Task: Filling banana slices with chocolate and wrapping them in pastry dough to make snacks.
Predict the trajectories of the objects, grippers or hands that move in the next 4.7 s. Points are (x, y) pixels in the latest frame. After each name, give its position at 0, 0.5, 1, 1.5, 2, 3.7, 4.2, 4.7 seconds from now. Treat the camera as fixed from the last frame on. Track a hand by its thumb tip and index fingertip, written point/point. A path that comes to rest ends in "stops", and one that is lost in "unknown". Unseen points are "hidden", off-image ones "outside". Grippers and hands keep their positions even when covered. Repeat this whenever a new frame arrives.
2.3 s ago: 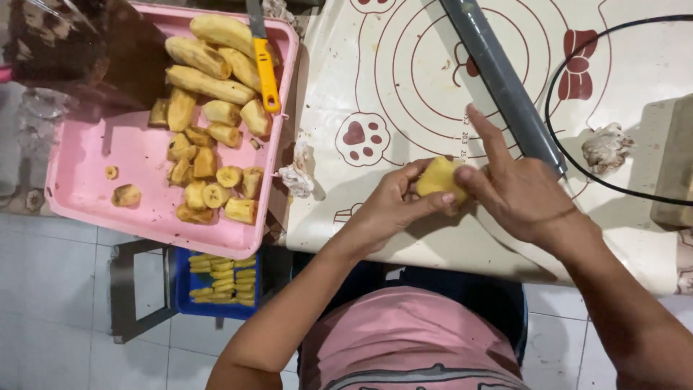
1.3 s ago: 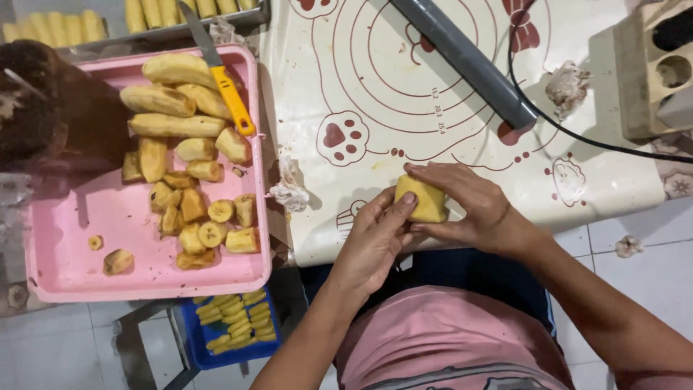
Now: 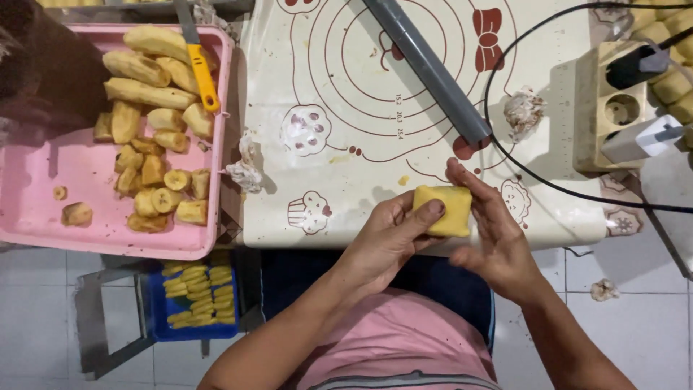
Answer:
square yellow wrapped pastry: (443, 210) (444, 205) (426, 188) (506, 229) outside hidden hidden (586, 54)
left hand: (444, 199)/(450, 200) (431, 202)/(448, 198) (416, 191)/(435, 180) (504, 242)/(502, 193) (486, 193)/(485, 157) unknown
right hand: (443, 255)/(458, 171) (422, 246)/(428, 165) (463, 201)/(458, 151) (504, 256)/(500, 221) outside unknown

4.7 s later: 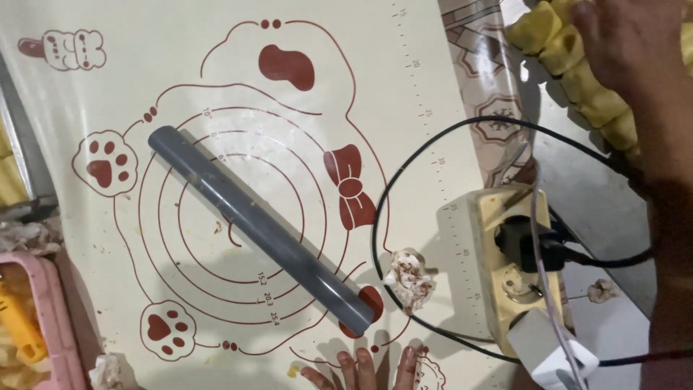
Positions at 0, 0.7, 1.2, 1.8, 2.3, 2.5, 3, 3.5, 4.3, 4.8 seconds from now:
left hand: (415, 357)/(412, 344) outside/(406, 389) outside outside outside outside outside outside outside outside
right hand: (586, 11)/outside outside/(549, 347) (573, 369)/(550, 334) (643, 297)/(666, 281) (636, 282)/(665, 261) (639, 280)/(664, 262) (630, 270)/(664, 255) (639, 269)/(680, 255) (620, 254)/(669, 230) (630, 246)/(661, 227)

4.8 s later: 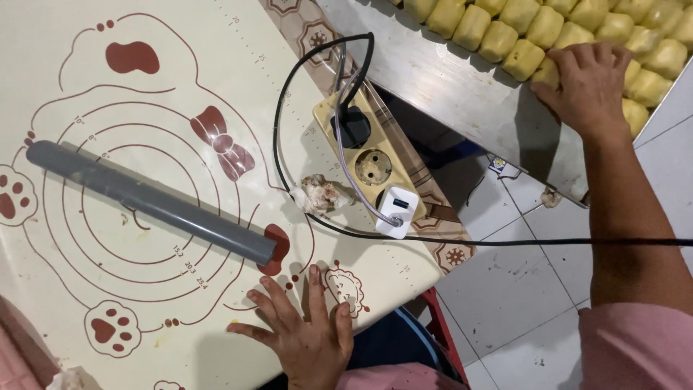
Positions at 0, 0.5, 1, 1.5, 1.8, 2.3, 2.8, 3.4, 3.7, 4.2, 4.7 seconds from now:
right hand: (536, 83)/(554, 50) (507, 70)/(525, 38) (506, 68)/(531, 29) (491, 59)/(507, 22) (498, 62)/(512, 27) (474, 57)/(485, 8) (476, 54)/(490, 12) (457, 36)/outside (458, 32)/outside (458, 27)/outside (443, 12)/outside

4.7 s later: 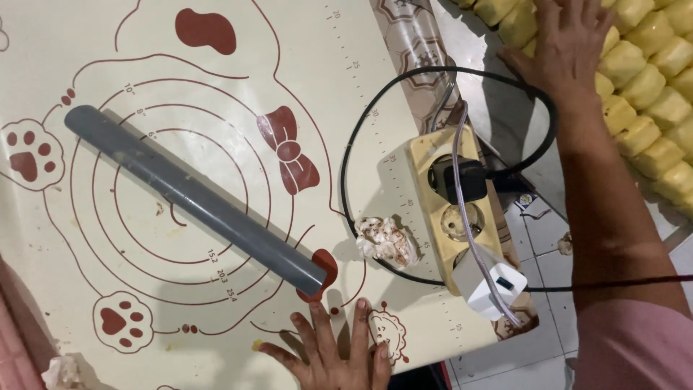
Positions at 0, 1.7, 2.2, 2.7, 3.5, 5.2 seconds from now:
left hand: (386, 344)/(362, 302) (395, 352)/(371, 313) (393, 352)/(370, 313) (397, 354)/(373, 316) (390, 357)/(370, 321) unknown

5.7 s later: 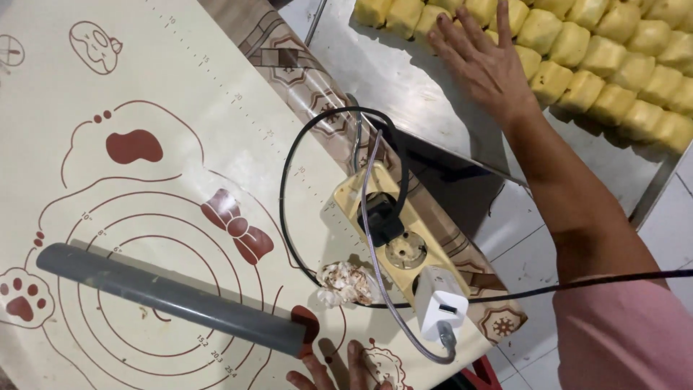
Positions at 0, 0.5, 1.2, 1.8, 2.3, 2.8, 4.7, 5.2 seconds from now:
left hand: (382, 373)/(355, 340) (386, 365)/(354, 335) (380, 351)/(351, 316) (382, 342)/(351, 307) (392, 343)/(366, 297) outside unknown
right hand: (456, 60)/(431, 28) (489, 91)/(484, 49) (498, 93)/(496, 56) (494, 67)/(490, 38) unknown

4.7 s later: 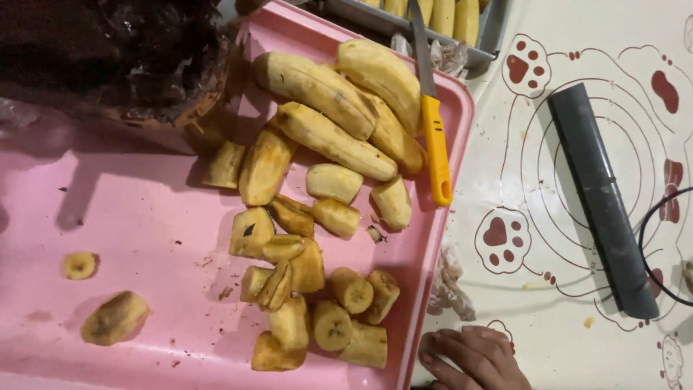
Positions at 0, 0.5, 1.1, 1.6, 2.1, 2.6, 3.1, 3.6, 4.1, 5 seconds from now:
gray rolling pin: (602, 200) (602, 200) (602, 200) (602, 200) (642, 239) outside stops
folded strip of yellow dough: hidden hidden hidden outside outside (691, 371) (690, 365) outside (677, 353) (668, 359)
right hand: (426, 381)/(423, 353) (433, 358)/(435, 357) (443, 374)/(449, 361) (621, 350)/(639, 328) (683, 280)/outside outside/(678, 349) outside/(692, 357) outside/(691, 346) outside/(668, 337) (690, 368)/(665, 346)

